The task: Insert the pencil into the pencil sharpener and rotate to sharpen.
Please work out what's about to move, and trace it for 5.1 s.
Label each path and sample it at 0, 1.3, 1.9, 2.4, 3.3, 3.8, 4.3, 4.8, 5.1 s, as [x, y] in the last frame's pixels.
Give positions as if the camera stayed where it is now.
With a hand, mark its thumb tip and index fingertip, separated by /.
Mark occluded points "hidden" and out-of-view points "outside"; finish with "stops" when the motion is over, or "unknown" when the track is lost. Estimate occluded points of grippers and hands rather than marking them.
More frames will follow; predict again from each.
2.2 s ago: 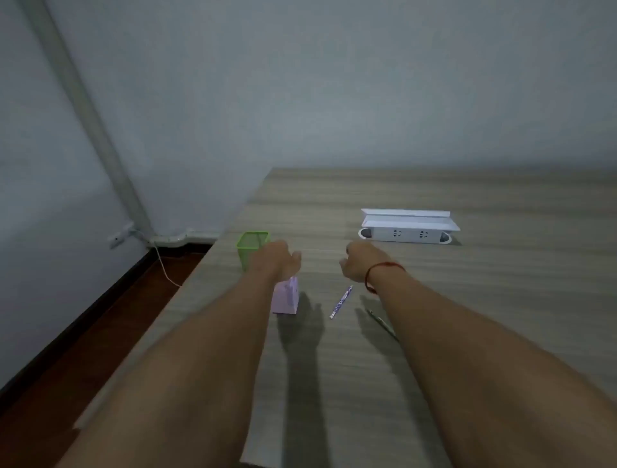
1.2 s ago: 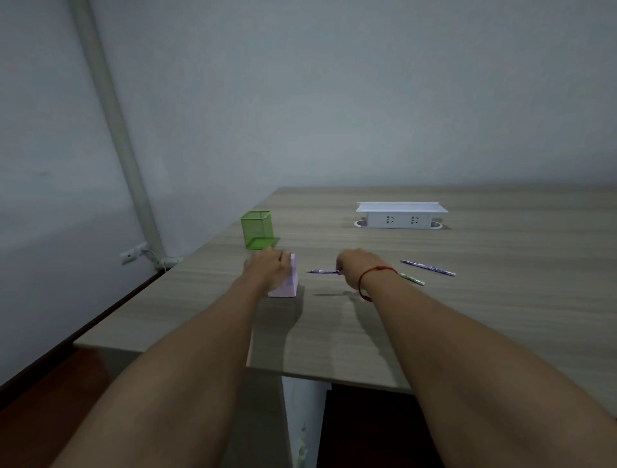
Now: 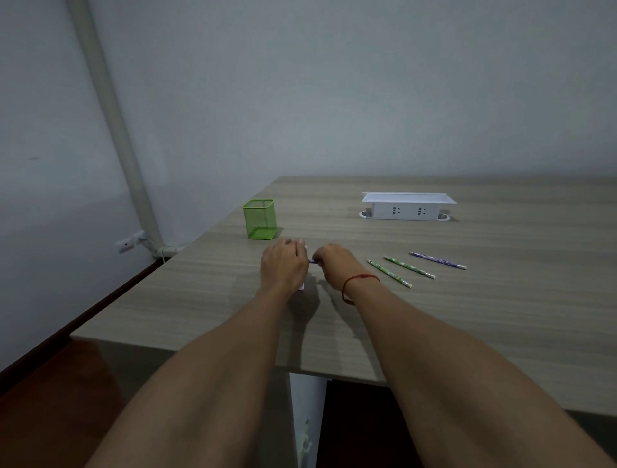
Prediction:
pink hand-crank pencil sharpener: [304, 270] [281, 266] [282, 273] [279, 267] [279, 271] [278, 264] [280, 269] [279, 268] [277, 263]
purple patterned pencil: [313, 262] [326, 253] stops
left hand: [298, 238]/[298, 253] [257, 253]/[259, 252] [262, 279]/[257, 285] [262, 267]/[259, 269] [261, 282]/[258, 289] [262, 249]/[257, 252] [262, 263]/[259, 265] [267, 279]/[261, 282] [261, 251]/[257, 254]
right hand: [327, 261]/[318, 263] [273, 260]/[280, 245] [270, 263]/[281, 250] [272, 259]/[279, 247] [271, 257]/[279, 249] [274, 260]/[279, 249] stops

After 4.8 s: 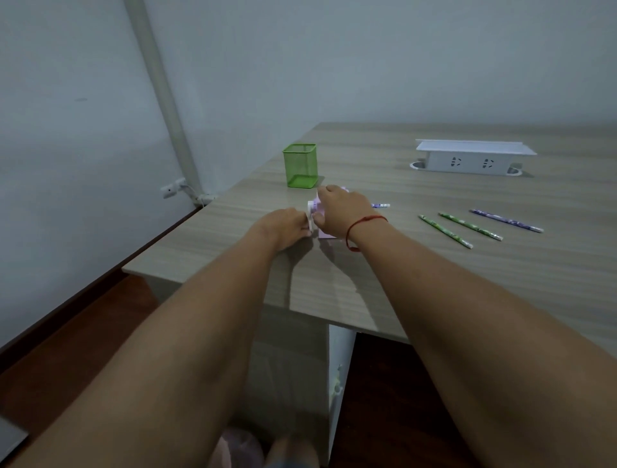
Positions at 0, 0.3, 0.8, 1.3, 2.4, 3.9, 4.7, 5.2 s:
left hand: [309, 228]/[302, 231] [304, 198]/[299, 201] [306, 203]/[302, 204] [311, 226]/[301, 231] [308, 228]/[301, 233] [295, 198]/[299, 198] [302, 232]/[302, 230] [302, 181]/[302, 181]

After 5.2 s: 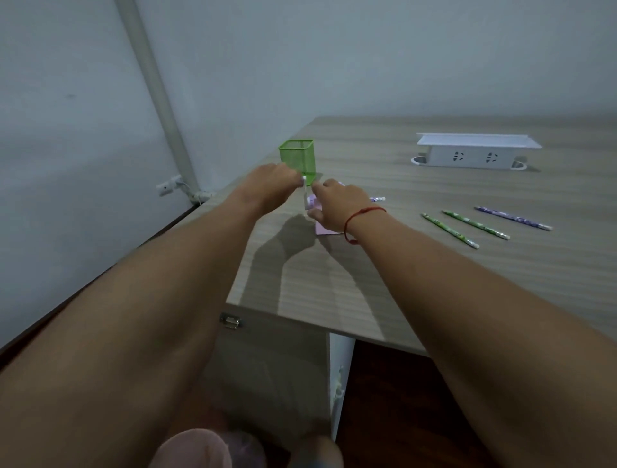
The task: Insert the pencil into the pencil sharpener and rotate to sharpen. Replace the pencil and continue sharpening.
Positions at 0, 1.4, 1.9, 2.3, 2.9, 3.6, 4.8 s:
pink hand-crank pencil sharpener: [321, 213] [321, 216] [329, 210] [330, 209] [332, 212] [358, 216] [338, 221]
purple patterned pencil: [374, 199] [374, 199] [382, 202] [387, 205] [396, 208] [424, 228] hidden
green patterned pencil: [450, 231] [450, 231] hidden hidden hidden hidden [399, 222]
left hand: [298, 180]/[299, 180] [300, 221]/[305, 212] [297, 222]/[293, 224] [317, 171]/[317, 187] [328, 183]/[328, 192] [350, 189]/[352, 197] [329, 192]/[333, 193]
right hand: [310, 203]/[316, 186] [310, 207]/[317, 193] [338, 179]/[343, 174] [352, 192]/[349, 195] [418, 202]/[411, 204] [437, 224]/[440, 226] [413, 210]/[398, 206]

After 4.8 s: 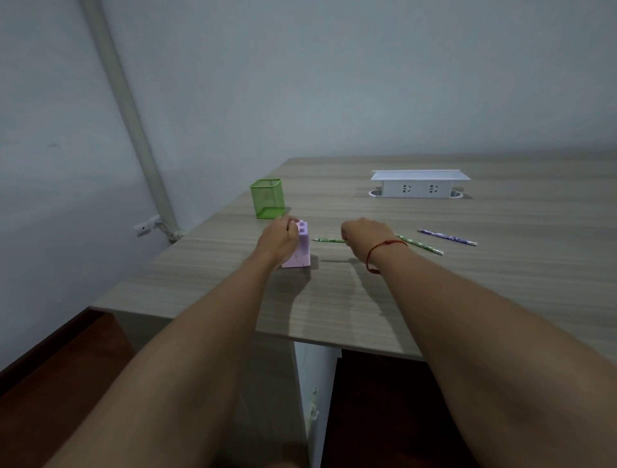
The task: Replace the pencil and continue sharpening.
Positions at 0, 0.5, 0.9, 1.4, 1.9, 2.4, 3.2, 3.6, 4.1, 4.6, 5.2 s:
pink hand-crank pencil sharpener: [300, 246] [300, 246] [301, 245] [293, 244] [285, 247] stops
green patterned pencil: [338, 240] [328, 238] [312, 235] [324, 233] stops
left hand: [291, 221]/[296, 223] [291, 219]/[296, 223] [293, 218]/[298, 223] [255, 214]/[258, 207] [269, 255]/[266, 258] [259, 228]/[266, 223] [266, 264]/[263, 271] [265, 242]/[263, 243] [261, 222]/[262, 221] [268, 263]/[265, 270] [261, 218]/[266, 217]
right hand: [361, 233]/[350, 231] [348, 235]/[339, 232] [333, 231]/[326, 231] [324, 229]/[307, 209] [273, 248]/[280, 232] [276, 243]/[279, 229] [276, 238]/[282, 230] [276, 244]/[282, 231] [276, 240]/[282, 228] [274, 236]/[282, 229] [277, 235]/[281, 224]

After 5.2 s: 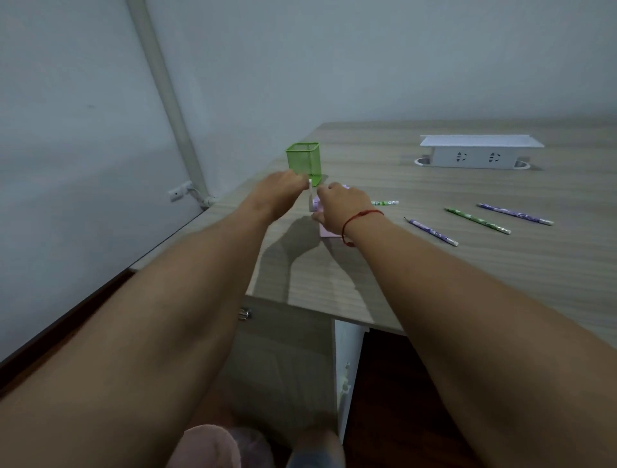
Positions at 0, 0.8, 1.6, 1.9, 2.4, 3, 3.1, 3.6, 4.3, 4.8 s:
left hand: [302, 184]/[306, 183] [307, 229]/[303, 236] [299, 182]/[306, 180] [305, 192]/[305, 189] [297, 228]/[300, 231] [304, 212]/[304, 207] [296, 197]/[303, 195] [295, 184]/[299, 185] [308, 226]/[306, 228] [296, 187]/[305, 188]

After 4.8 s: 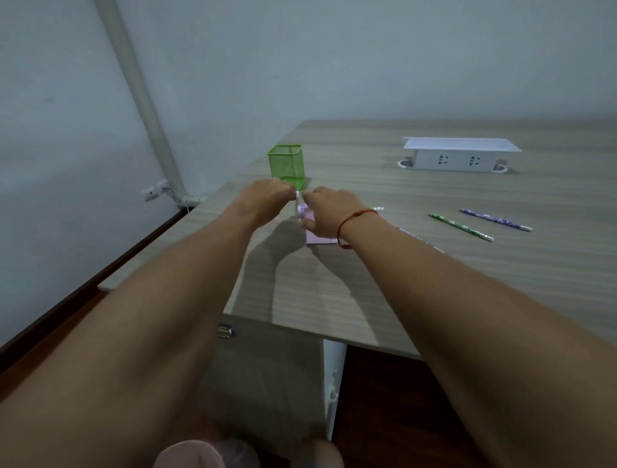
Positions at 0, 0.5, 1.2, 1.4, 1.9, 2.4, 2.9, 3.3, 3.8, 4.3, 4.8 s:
left hand: [280, 195]/[289, 195] [285, 209]/[288, 208] [290, 225]/[287, 226] [289, 209]/[292, 207] [286, 198]/[285, 201] [289, 233]/[284, 237] [285, 196]/[291, 194] [287, 208]/[291, 204] [286, 219]/[290, 220] [289, 233]/[285, 232] [306, 192]/[314, 180]
right hand: [301, 215]/[307, 197] [299, 216]/[309, 204] [301, 216]/[306, 198] [304, 215]/[308, 198] [298, 218]/[310, 202] [299, 216]/[309, 202] [302, 215]/[305, 193] [298, 220]/[307, 204] [297, 215]/[305, 198] [342, 198]/[342, 207] [351, 214]/[344, 216]

